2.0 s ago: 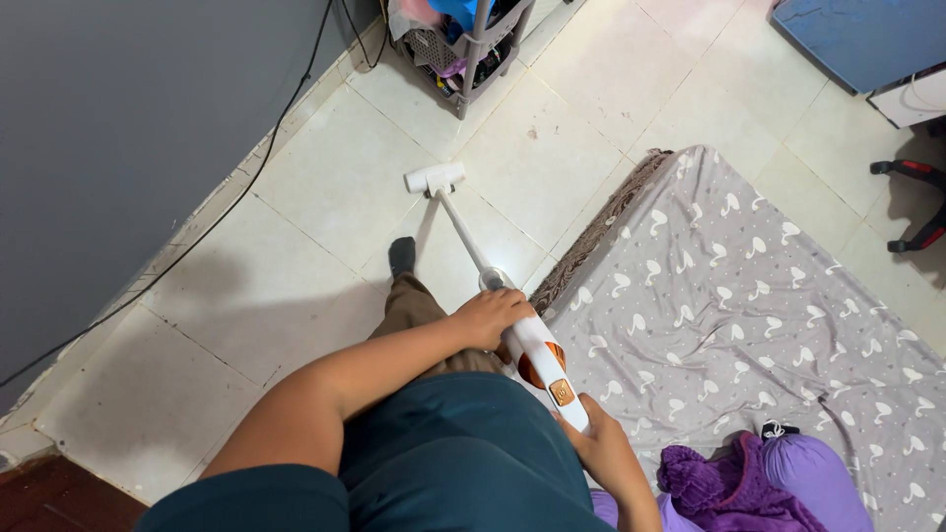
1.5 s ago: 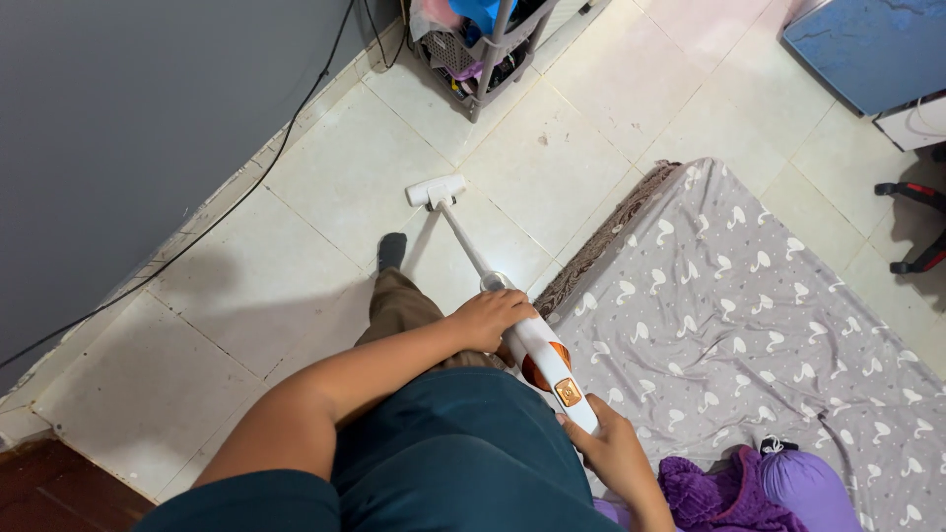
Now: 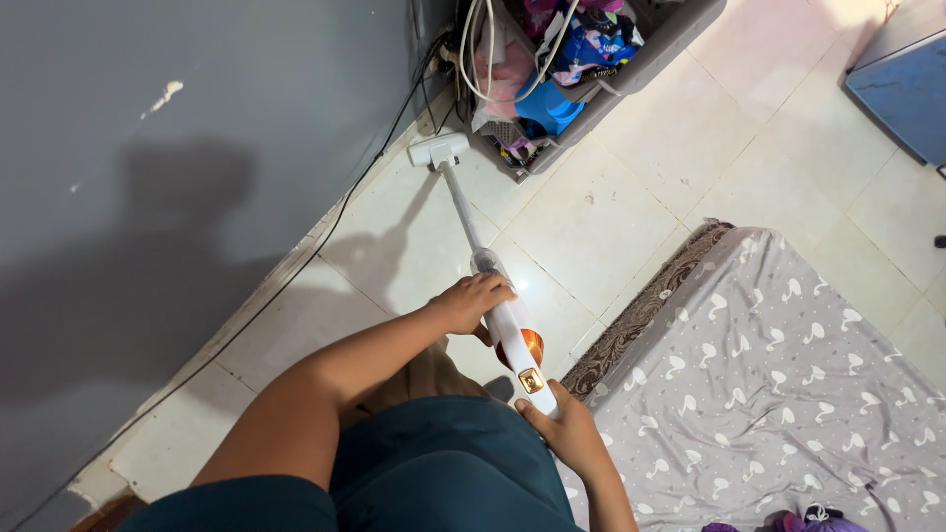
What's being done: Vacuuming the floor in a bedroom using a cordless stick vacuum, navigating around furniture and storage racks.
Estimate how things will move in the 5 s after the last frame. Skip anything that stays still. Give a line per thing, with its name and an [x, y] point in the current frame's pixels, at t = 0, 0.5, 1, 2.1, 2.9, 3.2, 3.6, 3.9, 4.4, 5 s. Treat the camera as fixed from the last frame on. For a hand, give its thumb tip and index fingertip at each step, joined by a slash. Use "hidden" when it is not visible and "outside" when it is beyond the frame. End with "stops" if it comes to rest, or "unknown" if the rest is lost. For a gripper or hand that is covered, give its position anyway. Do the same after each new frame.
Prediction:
white cordless stick vacuum: [486, 263] [561, 354] [595, 361] [530, 223] [651, 276] [647, 270] [621, 242] [598, 216] [583, 193] [639, 238]
left hand: [488, 342]/[514, 295] [567, 400]/[600, 379] [623, 419]/[636, 374] [572, 285]/[571, 230] [696, 323]/[708, 282] [694, 318]/[702, 270] [658, 292]/[661, 239] [634, 265]/[638, 212] [614, 246]/[619, 197] [679, 296]/[684, 242]
right hand: [520, 400]/[531, 406] [652, 508]/[657, 501] [708, 500]/[729, 506] [641, 311]/[668, 309] [817, 365]/[817, 351] [813, 355]/[810, 338] [767, 322]/[780, 328] [732, 291]/[748, 297] [708, 266]/[727, 271] [784, 325]/[789, 324]

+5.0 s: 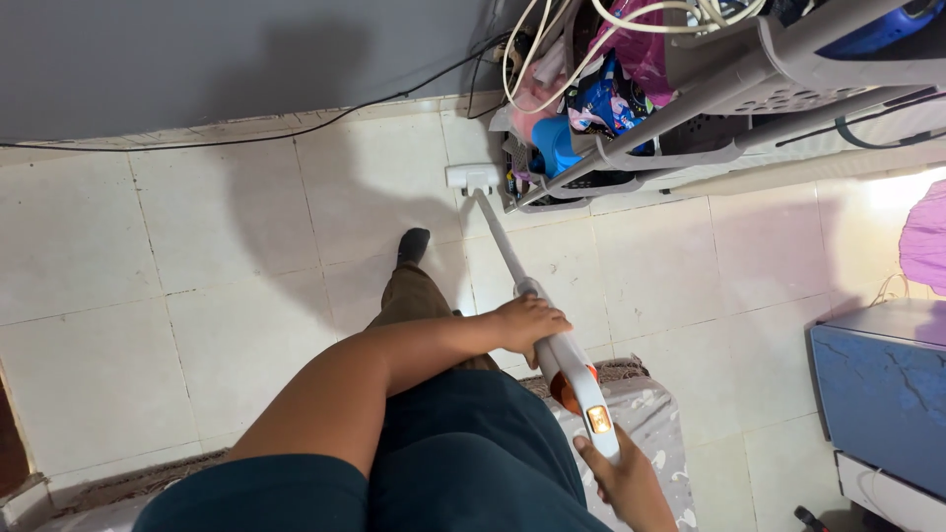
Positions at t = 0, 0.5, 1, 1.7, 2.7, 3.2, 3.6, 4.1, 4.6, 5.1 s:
white cordless stick vacuum: [529, 290] [521, 283] [513, 279] [509, 290] [495, 252] [519, 312] [522, 314] [519, 317] [512, 305] [508, 288]
left hand: [532, 370]/[569, 328] [521, 355]/[557, 317] [510, 347]/[546, 308] [510, 364]/[543, 319] [492, 319]/[521, 275] [532, 403]/[550, 350] [533, 411]/[579, 362] [532, 412]/[574, 367] [522, 385]/[561, 357] [509, 367]/[553, 335]
right hand: [576, 434]/[585, 442] [558, 423]/[574, 441] [547, 417]/[563, 430] [554, 434]/[557, 421] [518, 381]/[534, 382] [581, 464]/[596, 453] [587, 478]/[598, 459] [577, 475]/[590, 457] [560, 452]/[572, 443] [547, 430]/[563, 428]

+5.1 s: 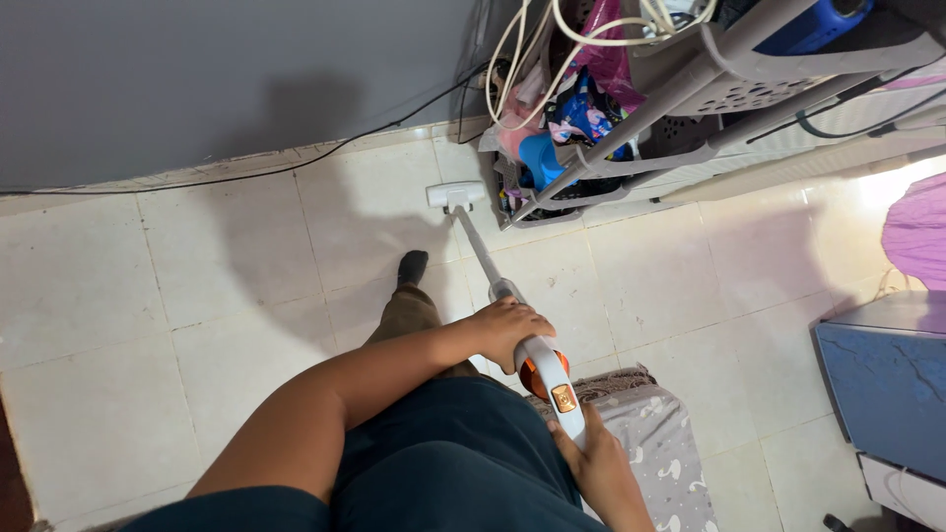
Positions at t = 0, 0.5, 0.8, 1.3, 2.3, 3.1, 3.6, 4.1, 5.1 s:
white cordless stick vacuum: [504, 291] [492, 257] [491, 247] [500, 276] [501, 291] [478, 250] [486, 279] [505, 319] [466, 257]
left hand: [511, 370]/[552, 336] [491, 327]/[530, 296] [487, 312]/[530, 283] [509, 350]/[546, 317] [517, 373]/[551, 334] [482, 322]/[521, 288] [500, 360]/[535, 320] [530, 406]/[564, 362] [485, 330]/[517, 292]
right hand: [550, 425]/[567, 423] [522, 371]/[539, 381] [518, 359]/[537, 361] [542, 397]/[556, 399] [558, 423]/[564, 404] [515, 367]/[531, 370] [533, 406]/[547, 408] [580, 457]/[599, 438] [515, 372]/[532, 373]

